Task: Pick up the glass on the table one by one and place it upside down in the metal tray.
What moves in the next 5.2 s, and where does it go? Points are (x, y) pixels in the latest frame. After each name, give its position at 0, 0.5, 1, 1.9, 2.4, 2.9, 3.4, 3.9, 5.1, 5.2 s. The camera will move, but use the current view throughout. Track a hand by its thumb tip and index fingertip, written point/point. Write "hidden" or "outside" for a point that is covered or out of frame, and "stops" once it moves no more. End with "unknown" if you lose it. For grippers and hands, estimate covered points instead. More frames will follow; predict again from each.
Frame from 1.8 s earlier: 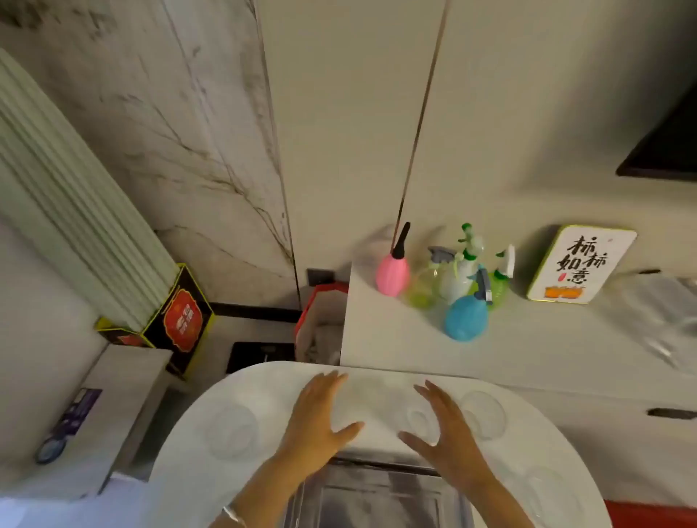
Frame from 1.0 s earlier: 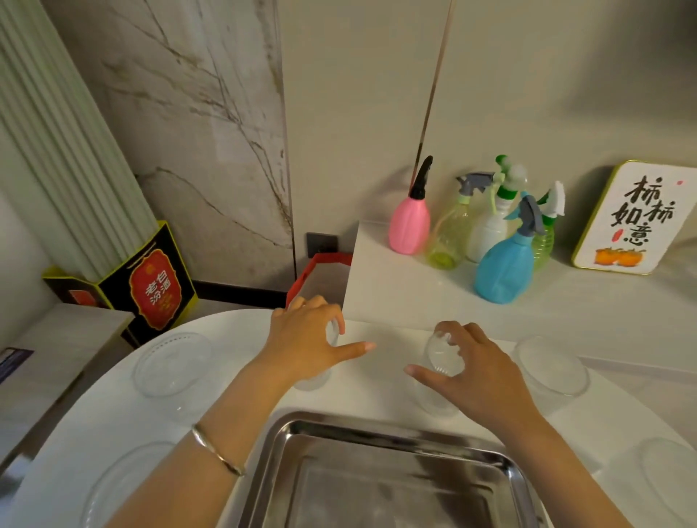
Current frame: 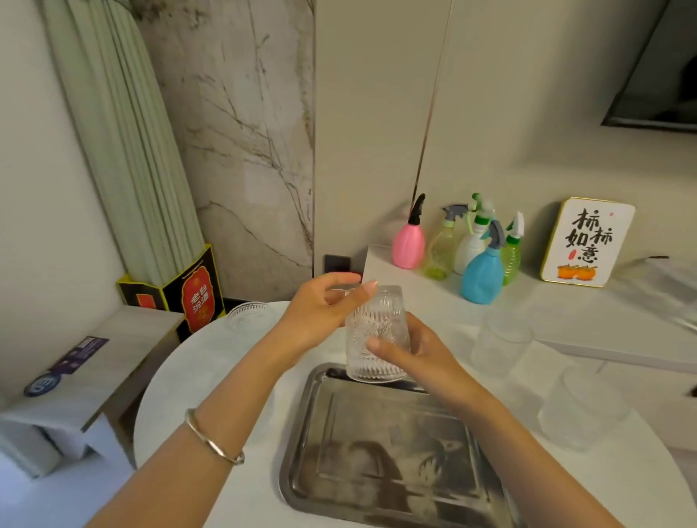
clear ribbed glass: (377, 332) (354, 376) (349, 385) (349, 390) (351, 388) stops
clear ribbed glass: (235, 393) (235, 393) (248, 401) (405, 322) (426, 390) (405, 398) stops
clear ribbed glass: (338, 317) (338, 317) (338, 317) (338, 317) (338, 317) (338, 317) (338, 317) (341, 312) (491, 383) (481, 396)
left hand: (375, 286)/(372, 275) (291, 347)/(289, 322) (287, 395)/(280, 351) (382, 281)/(390, 269) (374, 357)/(364, 333) (373, 353)/(368, 339) (373, 349)/(366, 330) (364, 318)/(331, 286) (435, 400)/(425, 351) (433, 402)/(425, 355)
right hand: (365, 340)/(367, 311) (335, 399)/(364, 357) (330, 406)/(359, 359) (447, 327)/(428, 310) (417, 386)/(431, 344) (389, 389)/(401, 351) (386, 390)/(399, 350) (405, 376)/(409, 346) (481, 392)/(503, 341) (470, 402)/(491, 353)

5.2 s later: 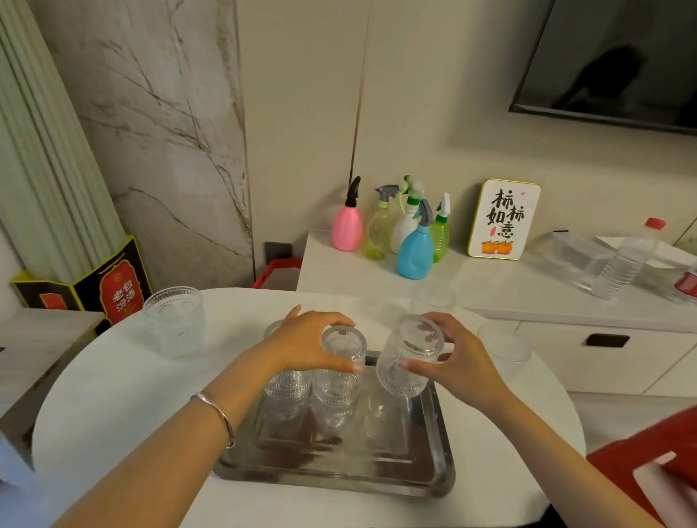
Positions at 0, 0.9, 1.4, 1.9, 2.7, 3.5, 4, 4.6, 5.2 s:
clear ribbed glass: (408, 355) (391, 371) stops
clear ribbed glass: (500, 354) (500, 354) (492, 360) (418, 284) (259, 402) (268, 413) stops
clear ribbed glass: (175, 321) (175, 321) (175, 321) (175, 321) (175, 321) (175, 321) (175, 321) (179, 319) (311, 271)
left hand: (364, 366)/(358, 324) (365, 364)/(358, 323) (409, 327)/(393, 294) (391, 270)/(398, 275) (265, 396)/(269, 344) (277, 416)/(276, 359) (214, 319)/(198, 282) (204, 302)/(167, 272) (266, 244)/(278, 230)
right hand: (397, 361)/(417, 316) (380, 371)/(395, 331) (470, 351)/(493, 319) (448, 286)/(452, 253) (273, 370)/(255, 369) (276, 392)/(276, 393) (264, 354)/(265, 341) (251, 355)/(255, 334) (330, 295)/(343, 252)

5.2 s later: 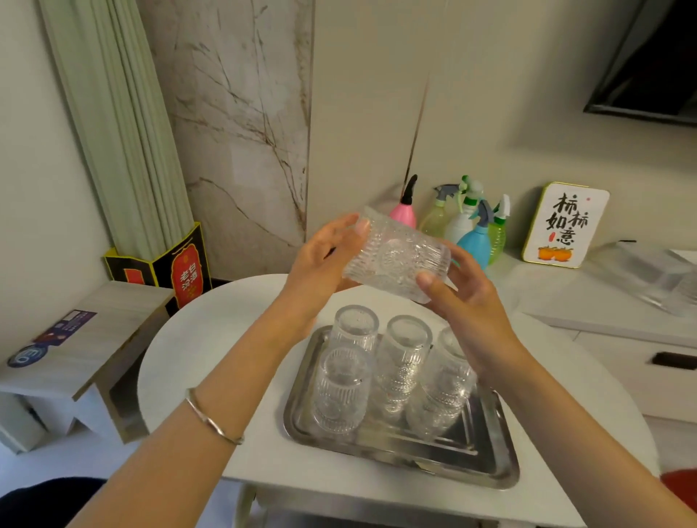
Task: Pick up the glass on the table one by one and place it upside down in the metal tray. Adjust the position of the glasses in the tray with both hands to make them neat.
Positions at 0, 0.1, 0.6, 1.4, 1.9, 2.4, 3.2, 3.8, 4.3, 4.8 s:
clear ribbed glass: (397, 256) (419, 265) (427, 382) (398, 400) stops
clear ribbed glass: (487, 311) (487, 311) (487, 311) (487, 311) (487, 311) (485, 307) (494, 275) (495, 386) (468, 417) (463, 415)
left hand: (369, 226)/(365, 217) (382, 238)/(392, 234) (372, 333)/(377, 311) (367, 339)/(371, 311) (405, 308)/(408, 291) (436, 294)/(435, 288) (489, 246)/(474, 246) (460, 386)/(446, 312) (395, 402)/(371, 300) (367, 417)/(326, 328)
right hand: (421, 278)/(426, 241) (447, 288)/(452, 248) (430, 384)/(428, 328) (387, 402)/(392, 351) (459, 325)/(449, 310) (470, 298)/(496, 278) (531, 277)/(506, 267) (481, 413)/(500, 358) (450, 440)/(479, 396) (437, 449)/(475, 377)

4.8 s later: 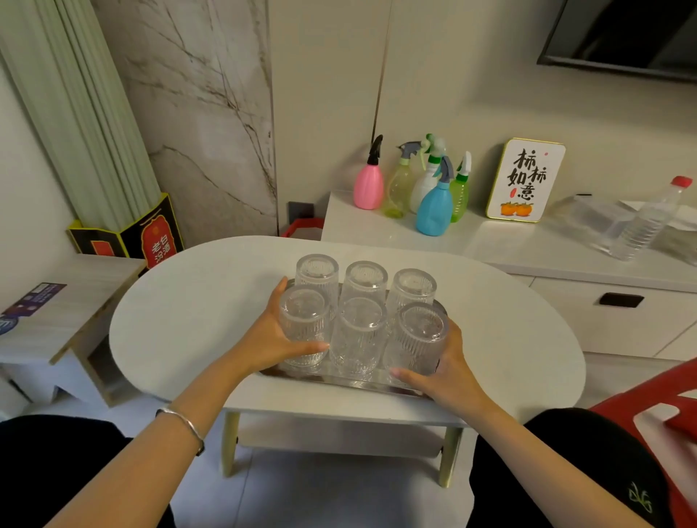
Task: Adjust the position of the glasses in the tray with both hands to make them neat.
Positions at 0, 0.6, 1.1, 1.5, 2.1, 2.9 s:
left hand: (327, 347)/(290, 275) (334, 348)/(306, 280) (333, 347)/(303, 279) (370, 357)/(375, 274) (370, 350)/(375, 275) (345, 341)/(330, 264)
right hand: (390, 370)/(427, 311) (391, 364)/(428, 297) (390, 363)/(435, 296) (399, 358)/(415, 284) (404, 359)/(403, 290) (402, 356)/(396, 282)

